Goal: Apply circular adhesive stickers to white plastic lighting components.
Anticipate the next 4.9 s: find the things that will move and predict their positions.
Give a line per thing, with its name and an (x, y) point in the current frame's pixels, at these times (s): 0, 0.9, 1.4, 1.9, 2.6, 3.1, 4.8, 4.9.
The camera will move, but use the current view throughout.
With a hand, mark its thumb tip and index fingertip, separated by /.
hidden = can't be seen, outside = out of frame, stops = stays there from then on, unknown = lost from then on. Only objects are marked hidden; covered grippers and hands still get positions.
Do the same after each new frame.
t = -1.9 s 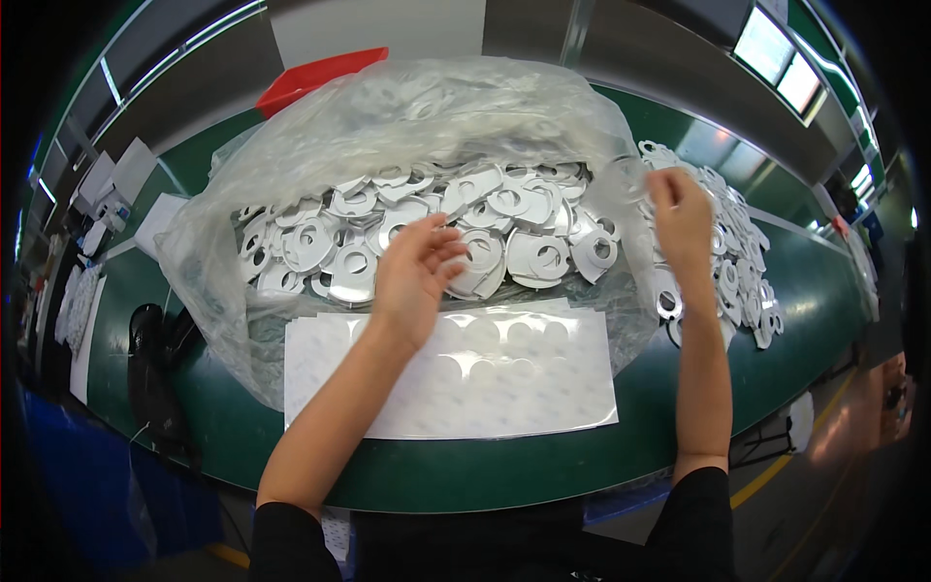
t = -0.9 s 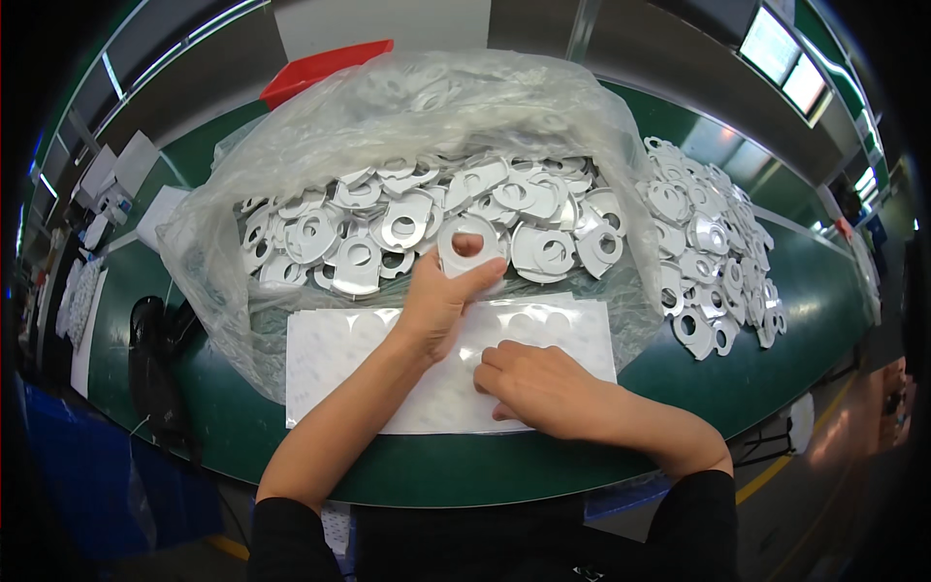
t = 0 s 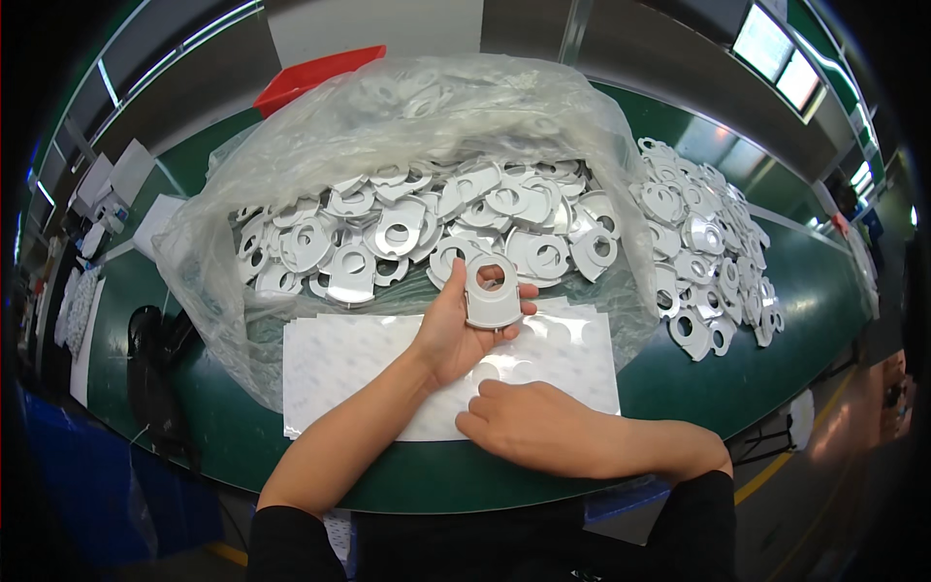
white plastic plate with round hole: (492, 291) (487, 295) (489, 295) (489, 295) (489, 298) (498, 306) (505, 318) (503, 319)
clear ring sticker: (473, 412) (487, 279) (489, 279) (489, 279) (487, 281) (498, 290) (509, 303) (507, 303)
left hand: (456, 258)/(510, 270) (449, 256)/(511, 280) (450, 257)/(512, 280) (456, 257)/(511, 281) (497, 282)/(504, 286) (508, 294)/(517, 296) (453, 258)/(523, 310) (452, 258)/(522, 312)
right hand: (496, 438)/(487, 429) (504, 275)/(511, 265) (503, 277)/(513, 269) (501, 278)/(514, 272) (520, 279)/(513, 262) (521, 275)/(515, 268) (527, 289)/(536, 285) (524, 282)/(537, 285)

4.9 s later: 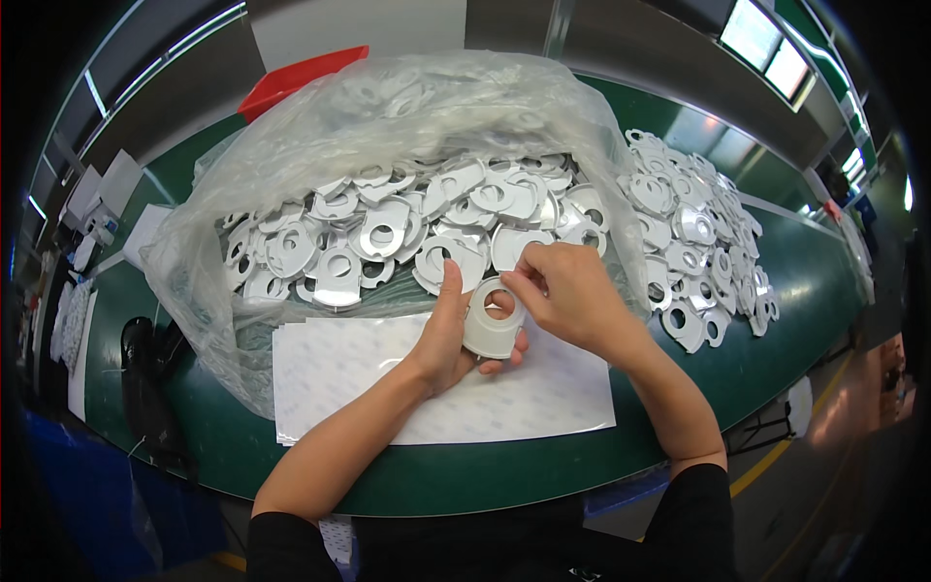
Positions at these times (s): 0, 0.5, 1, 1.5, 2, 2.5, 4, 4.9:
white plastic plate with round hole: (383, 230) (383, 230) (385, 222) (389, 228) (421, 256) (441, 277) (467, 287) (466, 287)
clear ring sticker: hidden hidden hidden hidden hidden (485, 314) (466, 271) (463, 271)
left hand: (440, 257)/(513, 309) (440, 254)/(519, 295) (411, 248)/(397, 232) (391, 261)/(389, 251) (407, 210)/(417, 244) (399, 256)/(439, 263) (427, 249)/(489, 273) (468, 281)/(478, 264)
right hand: (514, 279)/(527, 281) (517, 268)/(522, 278) (701, 156)/(710, 147) (486, 397)/(478, 373) (491, 359)/(488, 322) (495, 365)/(490, 331) (485, 272)/(491, 253) (508, 289)/(490, 264)

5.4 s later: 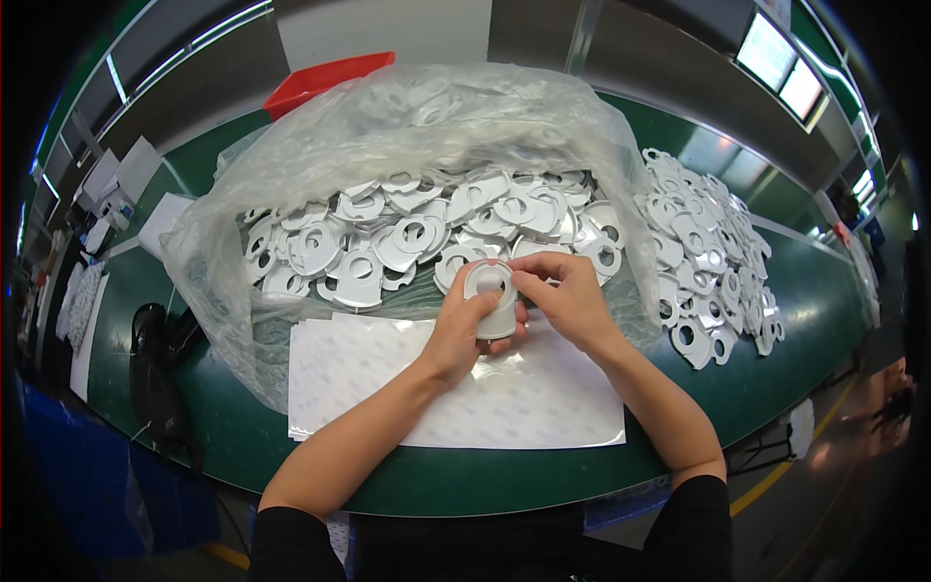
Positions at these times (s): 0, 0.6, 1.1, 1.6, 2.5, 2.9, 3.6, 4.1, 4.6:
white plastic plate with round hole: (492, 300) (503, 311) (506, 312) (501, 313) hidden hidden hidden hidden hidden
white plastic plate with round hole: (409, 237) (409, 237) (409, 237) (409, 237) (417, 236) (421, 229) (486, 285) (490, 294) (492, 295)
clear ring sticker: (490, 284) (504, 295) (508, 298) (506, 299) hidden hidden hidden hidden hidden
clear ring sticker: hidden hidden hidden hidden hidden hidden (489, 350) (495, 281) (493, 280)
left hand: (490, 293)/(501, 267) (508, 292)/(516, 270) (464, 263)/(510, 266) (462, 259)/(515, 270) (419, 260)/(407, 235) (424, 247)/(404, 213) (449, 260)/(502, 269) (452, 260)/(509, 276) (455, 260)/(513, 282)
right hand: (514, 279)/(507, 272) (517, 280)/(528, 288) (507, 307)/(543, 295) (527, 288)/(537, 290) (695, 182)/(705, 165) (476, 415)/(465, 376) (504, 397)/(502, 385) (520, 300)/(530, 285) (515, 277)/(527, 271)

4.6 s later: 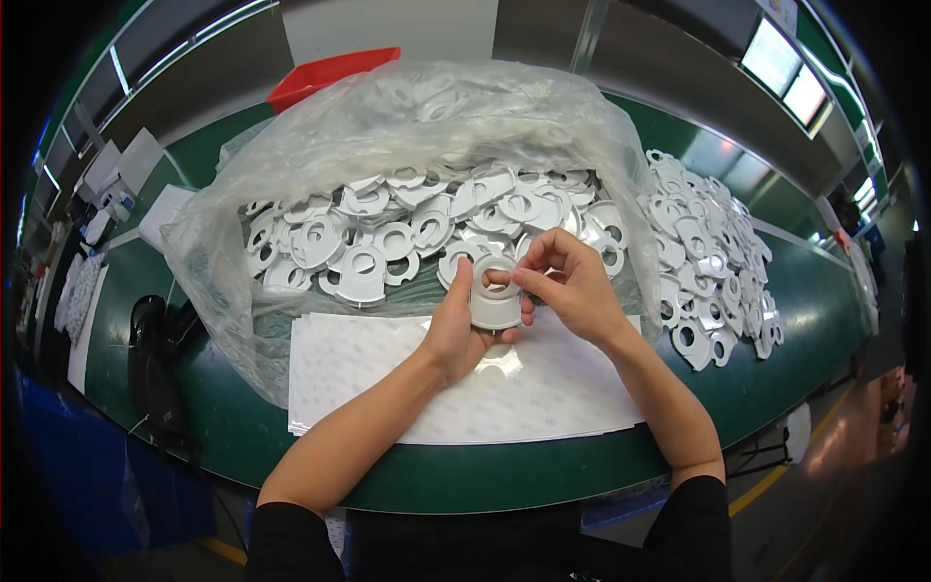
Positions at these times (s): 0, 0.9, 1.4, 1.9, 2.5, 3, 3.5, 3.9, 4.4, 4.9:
white plastic plate with round hole: (496, 292) (495, 293) (495, 293) (495, 294) (495, 294) (495, 295) (505, 304) (509, 310) stops
clear ring sticker: (498, 276) (495, 277) (495, 277) (495, 278) (494, 278) (494, 279) (505, 288) (513, 296) stops
left hand: (460, 257)/(517, 279) (459, 259)/(515, 278) (460, 258)/(516, 279) (458, 259)/(514, 279) (489, 265)/(517, 284) (502, 282)/(510, 282) (518, 295)/(526, 296) (468, 261)/(535, 299) (461, 256)/(530, 301) (465, 254)/(524, 308)

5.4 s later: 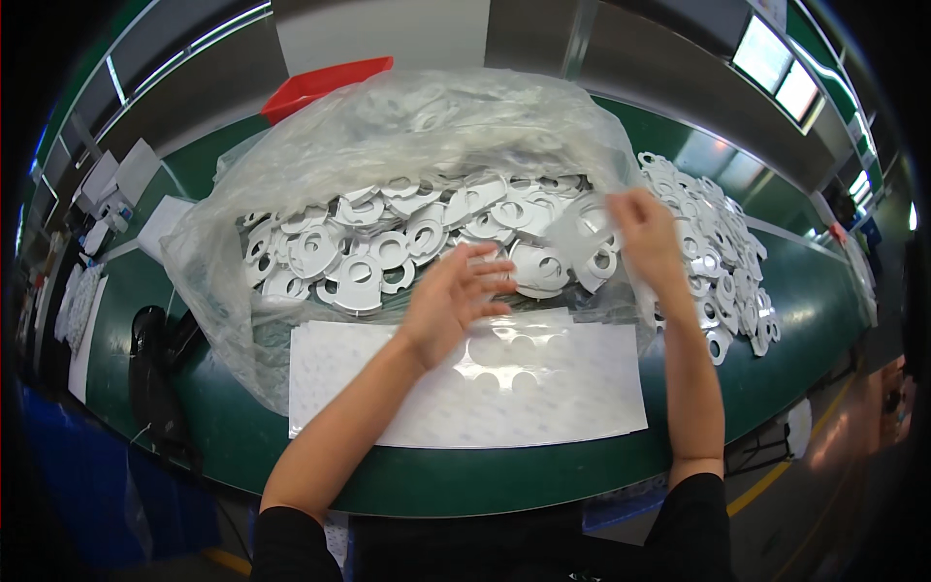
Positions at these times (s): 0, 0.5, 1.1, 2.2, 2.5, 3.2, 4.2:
white plastic plate with round hole: (467, 275) (475, 279) (468, 281) (508, 306) (501, 302) stops
clear ring sticker: hidden hidden hidden (473, 454) (510, 276) (496, 287) (498, 289)
left hand: (457, 240)/(496, 250) (463, 291)/(465, 255) (444, 307)/(440, 287) (479, 269)/(523, 290) (463, 266)/(520, 285) (462, 267)/(516, 291) (456, 265)/(514, 290)
right hand: (612, 200)/(614, 211) (612, 233)/(611, 210) (493, 433)/(498, 411) (509, 474)/(502, 465) (537, 273)/(546, 264) (518, 288)/(529, 277) (516, 293)/(528, 285)

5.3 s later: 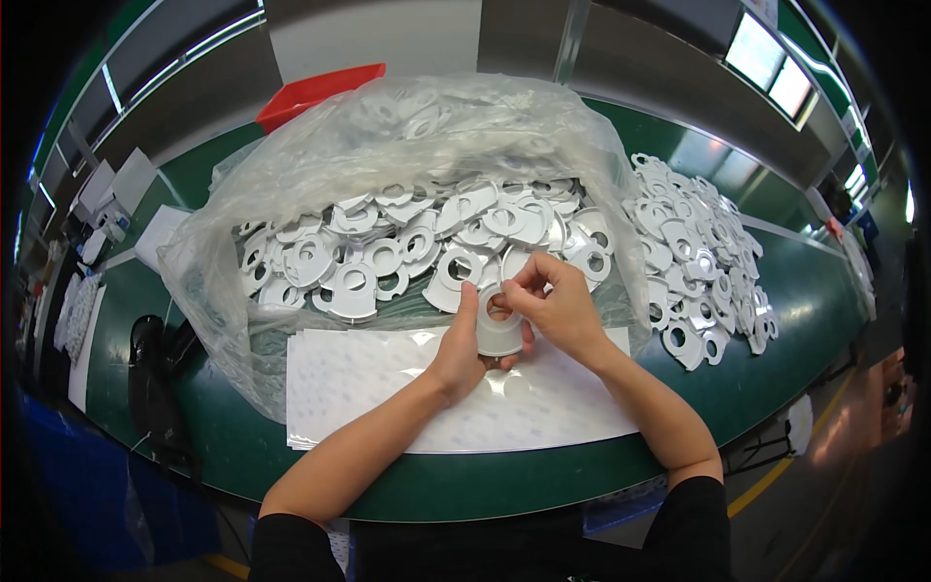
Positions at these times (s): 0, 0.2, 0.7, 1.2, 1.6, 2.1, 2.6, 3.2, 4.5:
left hand: (461, 279)/(524, 309) (460, 277)/(527, 311) (452, 275)/(513, 314) (481, 276)/(523, 311) (380, 267)/(342, 253) (405, 255)/(405, 246) (487, 287)/(484, 273) (475, 290)/(478, 277) (439, 298)/(442, 293)
right hand: (506, 287)/(515, 295) (498, 299)/(525, 303) (513, 318)/(527, 301) (519, 277)/(532, 281) (768, 192)/(780, 180) (499, 354)/(512, 338) (493, 337)/(488, 317) (490, 339)/(498, 324) (472, 366)/(485, 340)

